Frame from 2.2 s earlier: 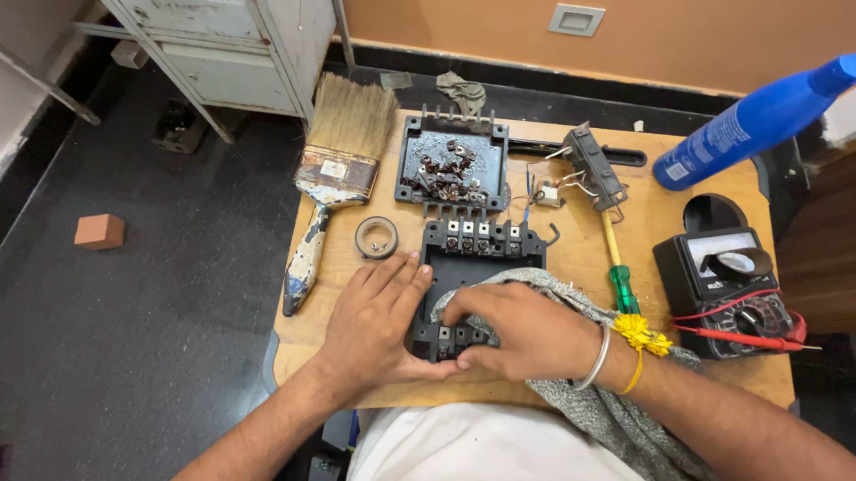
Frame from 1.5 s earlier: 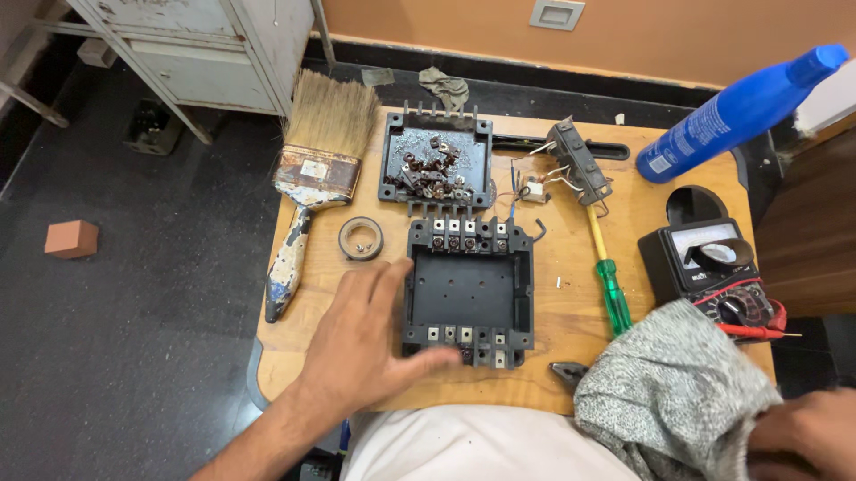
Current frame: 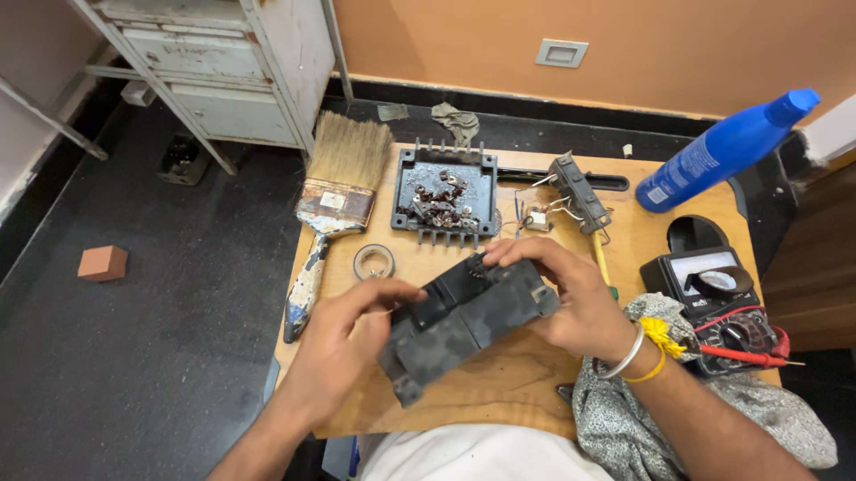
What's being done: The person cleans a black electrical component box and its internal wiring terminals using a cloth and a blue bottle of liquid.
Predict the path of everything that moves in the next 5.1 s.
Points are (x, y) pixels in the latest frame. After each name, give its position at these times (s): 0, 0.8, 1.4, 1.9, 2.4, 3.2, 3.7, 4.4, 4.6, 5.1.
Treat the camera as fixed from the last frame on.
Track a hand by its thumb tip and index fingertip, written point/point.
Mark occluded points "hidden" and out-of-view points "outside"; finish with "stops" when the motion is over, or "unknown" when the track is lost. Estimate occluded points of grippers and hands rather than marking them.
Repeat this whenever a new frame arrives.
black plastic terminal box: (465, 321) (428, 314) (428, 315) (413, 348) (398, 369) (439, 305) stops
grey speckled cloth: (649, 408) (649, 408) (644, 417) (621, 443) (599, 438) (604, 387) (596, 386) (637, 403) (660, 390) (691, 368)
left hand: (395, 310)/(416, 294) (417, 394)/(435, 380) (423, 399)/(444, 367) (394, 457)/(426, 415) (383, 471)/(406, 439) (603, 368)/(575, 280) (562, 305)/(563, 311) (643, 351)/(614, 297) (551, 318)/(538, 315) (583, 464)/(577, 412)
right hand: (500, 318)/(503, 266) (646, 355)/(697, 324) (653, 361)/(672, 348) (621, 401)/(646, 389) (613, 409)/(628, 401) (601, 324)/(606, 287) (592, 296)/(600, 274) (663, 341)/(645, 303) (733, 398)/(702, 353) (852, 290)/(792, 249)

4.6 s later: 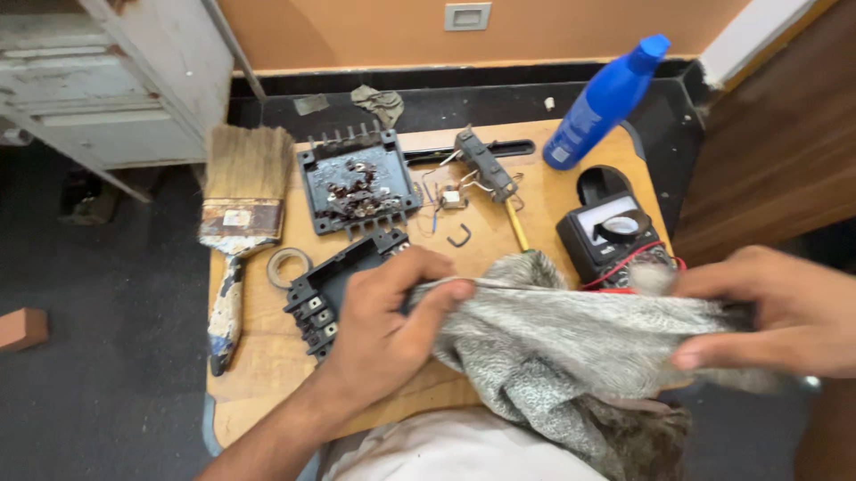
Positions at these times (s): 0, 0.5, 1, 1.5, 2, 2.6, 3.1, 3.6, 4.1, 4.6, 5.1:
grey speckled cloth: (568, 347) (577, 324) (539, 336) (525, 325) (516, 345) (520, 344) (511, 347) (503, 352) (508, 359) (498, 365) (484, 357)
left hand: (469, 295)/(459, 294) (493, 432)/(493, 383) (536, 284)/(521, 265) (493, 246)/(482, 210) (495, 275)/(511, 233) (502, 288)/(501, 234) (493, 286)/(481, 268) (499, 285)/(494, 263) (489, 292)/(493, 270) (498, 295)/(507, 258) (471, 264)/(470, 230)
right hand: (642, 341)/(615, 304) (721, 227)/(673, 196) (617, 258)/(577, 260) (598, 268)/(588, 201) (553, 272)/(536, 240) (544, 263)/(536, 229) (545, 260)/(529, 227) (557, 228)/(528, 244) (521, 237)/(506, 214) (494, 258)/(488, 225) (497, 286)/(502, 242)

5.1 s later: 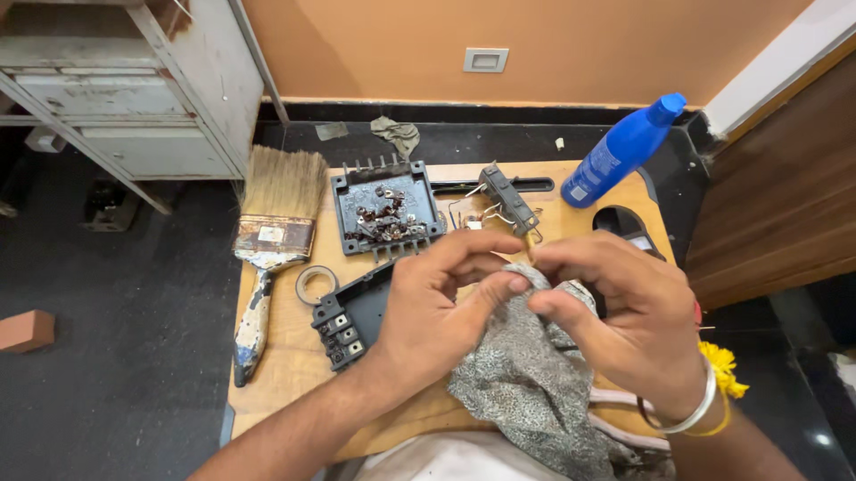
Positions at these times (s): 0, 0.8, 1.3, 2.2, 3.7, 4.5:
grey speckled cloth: (528, 374) (543, 364) (543, 374) (534, 384) (533, 374) (528, 380)
left hand: (515, 283)/(514, 250) (518, 274)/(525, 254) (538, 270)/(545, 254) (531, 285)/(538, 276) (536, 292)/(539, 278) (544, 315)/(523, 304)
right hand: (541, 306)/(546, 263) (575, 288)/(565, 257) (581, 275)/(566, 271) (549, 275)/(554, 275) (558, 277)/(569, 253) (564, 301)/(546, 279)

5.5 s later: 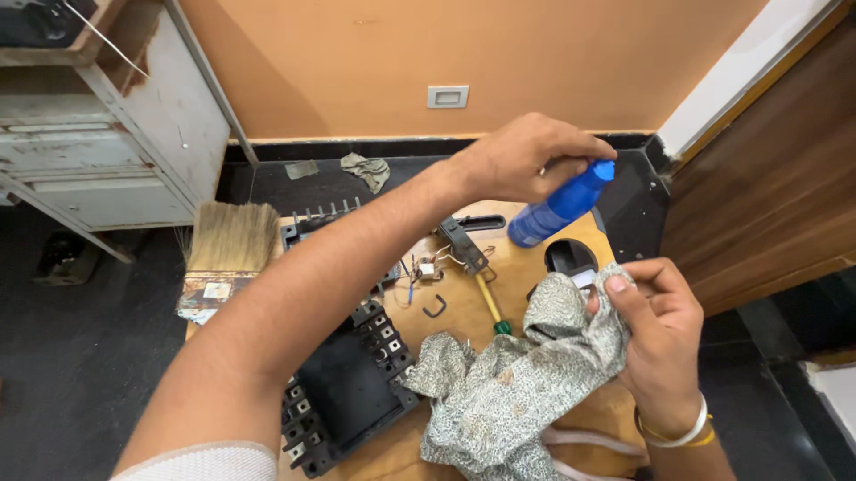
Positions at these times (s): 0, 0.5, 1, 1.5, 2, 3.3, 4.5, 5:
grey speckled cloth: (522, 381) (515, 366) (513, 370) (517, 365) (512, 379) (464, 410) stops
blue flip-top bottle: (559, 207) (533, 223) (541, 206) (551, 198) (502, 169) (345, 199) (347, 219) (348, 220)
left hand: (579, 168)/(617, 145) (568, 186)/(582, 157) (562, 144)/(570, 116) (557, 238)/(559, 170) (497, 209)/(492, 126) (334, 198)/(361, 163) (325, 226)/(365, 169) (332, 208)/(355, 175)
right hand: (616, 280)/(616, 274) (552, 208)/(572, 172) (551, 204)/(574, 171) (590, 220)/(606, 207) (597, 269)/(591, 254) (480, 295)/(467, 259) (492, 300)/(483, 284) (484, 299)/(464, 280)

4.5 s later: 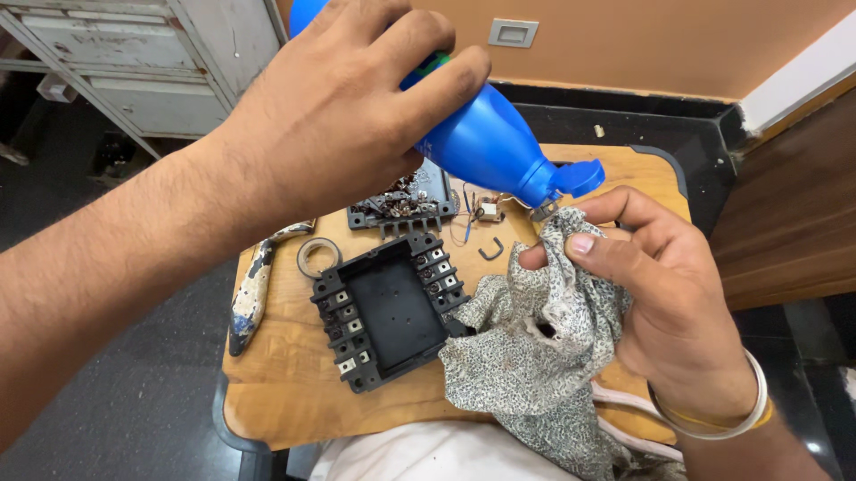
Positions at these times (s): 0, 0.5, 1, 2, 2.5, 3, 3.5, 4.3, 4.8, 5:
black plastic terminal box: (392, 310) (392, 310) (392, 310) (392, 310) (392, 310) (392, 310) (392, 310) (392, 310) (392, 310) (415, 304)
grey speckled cloth: (538, 345) (532, 344) (533, 348) (538, 348) (540, 351) (559, 355) (672, 359) (640, 382) (602, 388) (579, 382)
blue flip-top bottle: (448, 118) (452, 118) (460, 117) (479, 119) (487, 123) (465, 107) (597, 87) (666, 149) stops
left hand: (410, 133)/(477, 61) (425, 110)/(465, 66) (434, 106)/(472, 62) (443, 94)/(479, 52) (452, 95)/(481, 57) (433, 137)/(482, 49) (590, 147)/(582, 55) (636, 199)/(630, 74) (411, 402)/(395, 255) (406, 391)/(386, 260)
right hand: (583, 236)/(571, 220) (574, 234)/(549, 214) (573, 233)/(541, 204) (574, 236)/(532, 204) (574, 234)/(530, 213) (644, 238)/(599, 214) outside/(847, 219) (736, 305)/(702, 282) (616, 327)/(593, 306) (579, 320)/(558, 306)

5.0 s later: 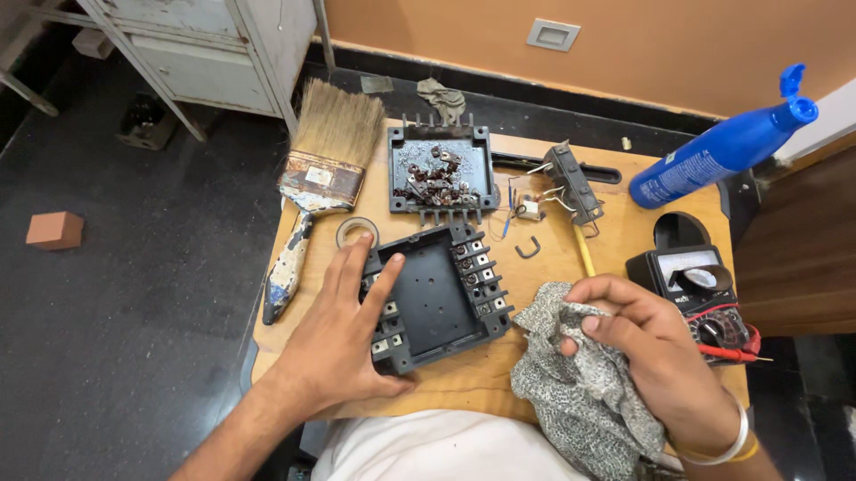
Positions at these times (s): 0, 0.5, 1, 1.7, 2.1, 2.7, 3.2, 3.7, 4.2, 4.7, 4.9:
black plastic terminal box: (431, 297) (381, 313) (366, 322) (369, 315) (351, 318) (365, 323) (356, 324) (346, 316) (323, 326) (331, 312) (331, 318)
grey speckled cloth: (586, 381) (565, 375) (537, 380) (512, 391) (500, 395) (496, 395) (495, 389) (493, 390) (487, 394) (464, 383) (493, 380)
left hand: (410, 385)/(395, 252) (401, 387)/(355, 277) (391, 346)/(375, 296) (406, 344)/(391, 308) (387, 344)/(395, 305) (423, 389)/(397, 316) (408, 384)/(395, 316) (407, 368)/(386, 310) (392, 359)/(380, 311) (389, 350)/(380, 301) (390, 353)/(379, 302)
right hand: (588, 319)/(567, 304) (571, 324)/(554, 296) (547, 313)/(545, 279) (474, 300)/(462, 267) (474, 278)/(459, 248) (466, 279)/(447, 251) (468, 268)/(454, 240) (467, 278)/(447, 254) (450, 282)/(421, 259) (445, 320)/(405, 294) (478, 271)/(447, 240)

